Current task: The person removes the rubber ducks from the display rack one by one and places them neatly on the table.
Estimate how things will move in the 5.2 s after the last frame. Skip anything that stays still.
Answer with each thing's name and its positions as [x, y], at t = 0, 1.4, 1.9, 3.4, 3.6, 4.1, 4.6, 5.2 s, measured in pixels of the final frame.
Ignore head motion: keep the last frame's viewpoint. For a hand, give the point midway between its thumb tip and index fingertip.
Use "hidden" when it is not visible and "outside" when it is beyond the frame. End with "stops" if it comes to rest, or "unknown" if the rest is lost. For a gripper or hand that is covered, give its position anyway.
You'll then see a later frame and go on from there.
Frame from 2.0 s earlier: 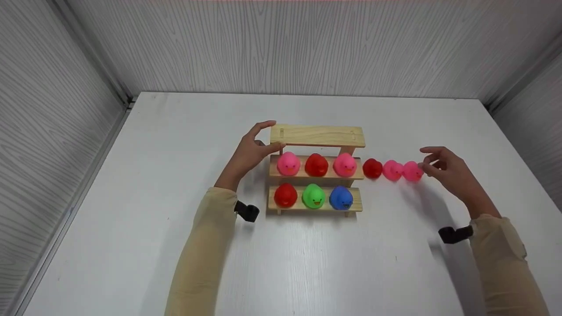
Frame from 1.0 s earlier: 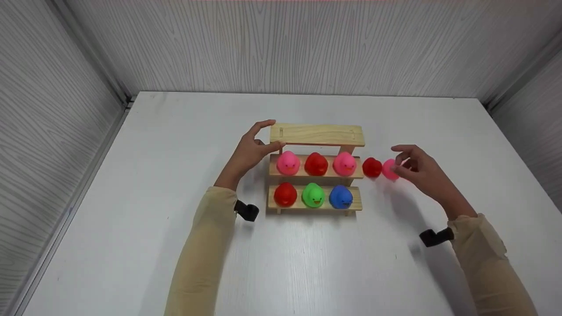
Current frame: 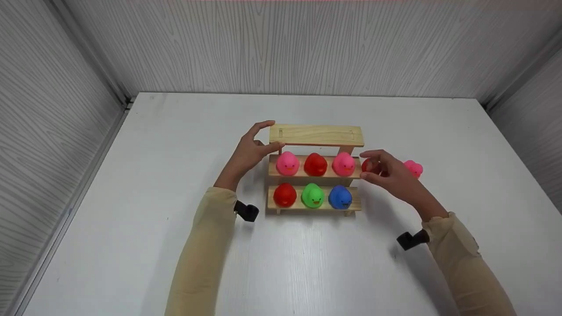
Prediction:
pink rubber duck: [343, 164] [343, 164] [343, 164] [359, 164] [365, 164] [375, 168] [381, 174] [380, 183]
right hand: [356, 162] [344, 163] [344, 163] [360, 163] [365, 164] [376, 167] [382, 173] [381, 182]

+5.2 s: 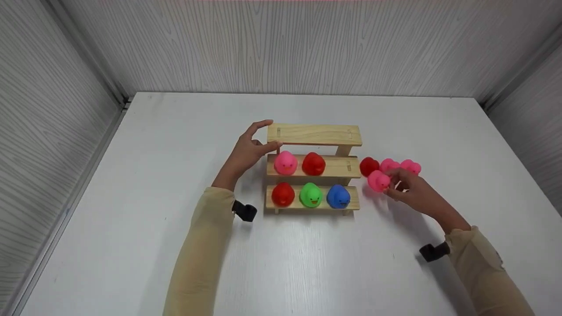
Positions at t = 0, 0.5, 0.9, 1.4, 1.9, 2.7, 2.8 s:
right hand: [379, 182] [378, 184] [378, 185] [376, 189] [378, 186] [372, 176] [370, 174]

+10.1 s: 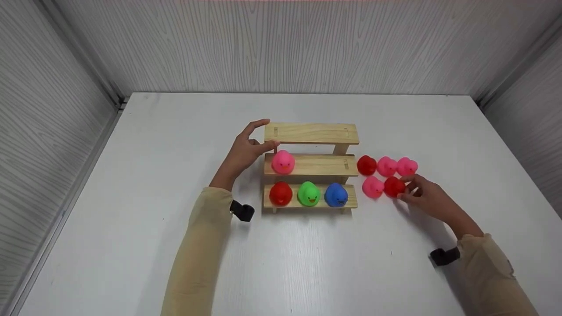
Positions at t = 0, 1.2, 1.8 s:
right hand: [394, 186] [379, 161] [349, 155]

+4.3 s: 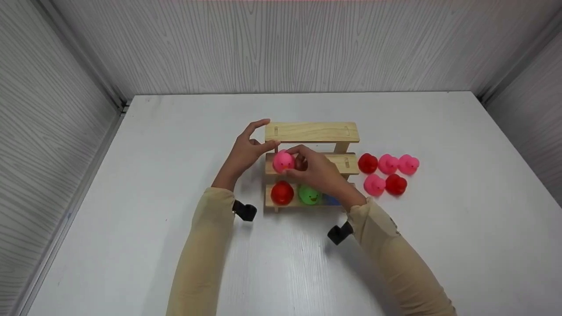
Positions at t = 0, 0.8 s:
pink rubber duck: [283, 162] [301, 163]
right hand: [281, 161] [301, 161]

